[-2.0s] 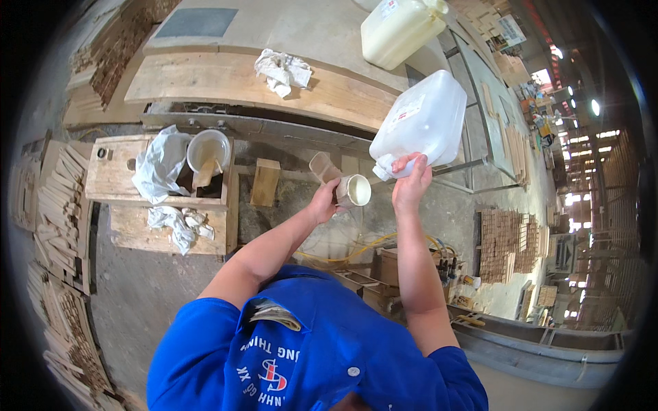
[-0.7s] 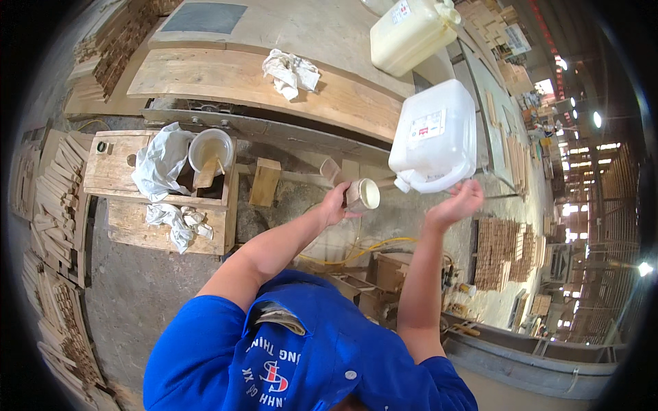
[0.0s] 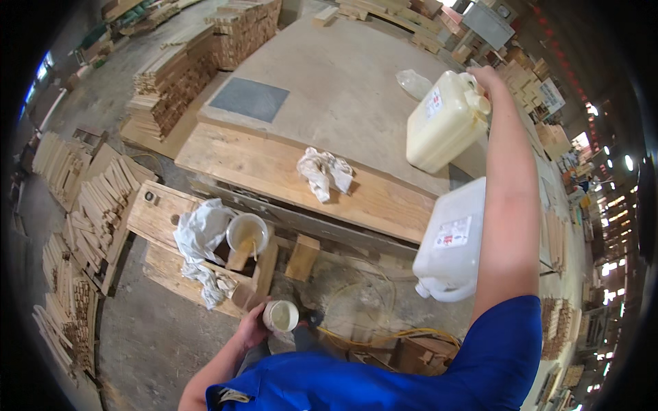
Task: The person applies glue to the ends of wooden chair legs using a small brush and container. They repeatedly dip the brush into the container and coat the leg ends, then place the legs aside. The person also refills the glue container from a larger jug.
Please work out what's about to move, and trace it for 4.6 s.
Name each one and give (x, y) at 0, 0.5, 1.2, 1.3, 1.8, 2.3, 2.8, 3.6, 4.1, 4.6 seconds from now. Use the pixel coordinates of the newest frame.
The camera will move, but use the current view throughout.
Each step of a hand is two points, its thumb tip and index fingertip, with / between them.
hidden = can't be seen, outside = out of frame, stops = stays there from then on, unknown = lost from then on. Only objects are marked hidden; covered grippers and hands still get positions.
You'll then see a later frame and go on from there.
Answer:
pale yellow plastic jug: (445, 121) (428, 111) (392, 144) (395, 144) (393, 156) stops
small glue cup with flat brown paddle: (279, 315) (278, 301) (298, 330) (302, 328) (362, 307) (406, 284) (399, 286) (401, 282) stops
left hand: (265, 304)/(275, 299) (260, 289)/(272, 282) (287, 313)/(300, 309) (291, 311)/(304, 307) (352, 292)/(361, 295) (394, 274)/(405, 276) (387, 276)/(398, 277) stops
right hand: (454, 60)/(461, 64) (450, 68)/(452, 70) (389, 171)/(394, 167) (392, 173)/(398, 169) (483, 268)/(486, 266) (457, 272)/(457, 273) (444, 293)/(445, 297) (443, 293)/(443, 297) (440, 292)/(439, 295) (437, 293)/(435, 295)

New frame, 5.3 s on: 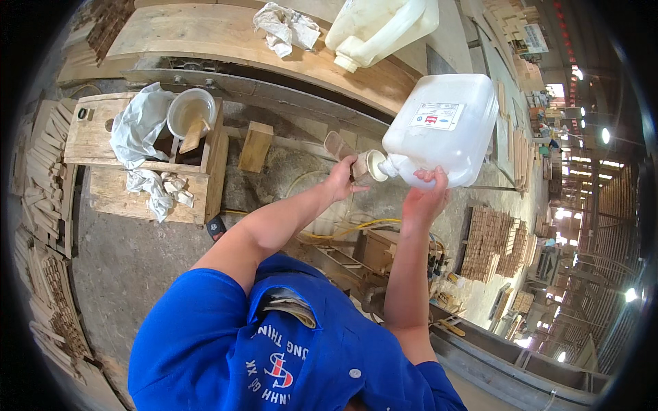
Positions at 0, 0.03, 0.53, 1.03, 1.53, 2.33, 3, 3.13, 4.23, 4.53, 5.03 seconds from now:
translucent white plastic jug: (442, 128) (442, 128) (444, 121) (449, 117) (451, 118) (453, 114) (475, 104) (475, 95) (460, 38) (463, 41) (482, 40)
pale yellow plastic jug: (382, 28) (382, 28) (382, 28) (382, 28) (382, 28) (382, 28) (382, 28) (382, 28) (382, 28) (382, 28) (390, 11)
small glue cup with flat brown paddle: (368, 165) (368, 166) (362, 154) (355, 150) (360, 142) (366, 135) (399, 123) (405, 115) (218, 186) (207, 190) (235, 166)
left hand: (356, 154)/(366, 158) (356, 155)/(366, 158) (352, 144)/(365, 143) (343, 139)/(358, 139) (351, 136)/(346, 123) (360, 127)/(353, 117) (398, 112)/(382, 103) (397, 101)/(391, 97) (189, 197)/(205, 173) (181, 201)/(198, 174) (203, 166)/(226, 144)
right hand: (437, 171)/(436, 172) (439, 168)/(437, 169) (451, 147)/(449, 143) (455, 137)/(452, 136) (460, 133)/(456, 132) (472, 125)/(462, 121) (514, 113)/(504, 100) (518, 100)/(507, 88) (495, 10)/(489, 5) (499, 15)/(495, 14) outside

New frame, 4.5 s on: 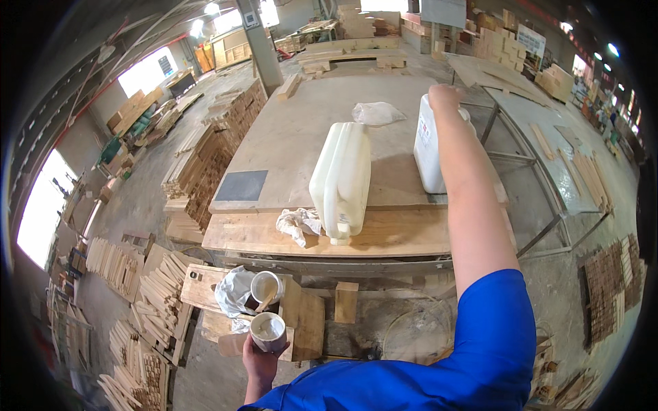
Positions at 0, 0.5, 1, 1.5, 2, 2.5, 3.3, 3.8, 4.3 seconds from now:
translucent white plastic jug: (432, 147) (437, 134) stops
pale yellow plastic jug: (341, 180) (345, 184) (327, 191) (331, 225) (340, 242) (355, 244) stops
small glue cup with flat brown paddle: (267, 332) (282, 319) (287, 339) (312, 350) (351, 317) (357, 303) (355, 299) stops
left hand: (250, 335)/(262, 323) (261, 318)/(277, 307) (269, 333)/(282, 325) (298, 339)/(313, 335) (336, 310)/(346, 303) (342, 296)/(351, 289) (339, 292)/(351, 286) stops
right hand: (437, 92)/(438, 93) (332, 148)/(356, 133) (340, 192)/(353, 195) (359, 253)/(359, 256) (354, 283)/(353, 285) (359, 299)/(356, 299) stops

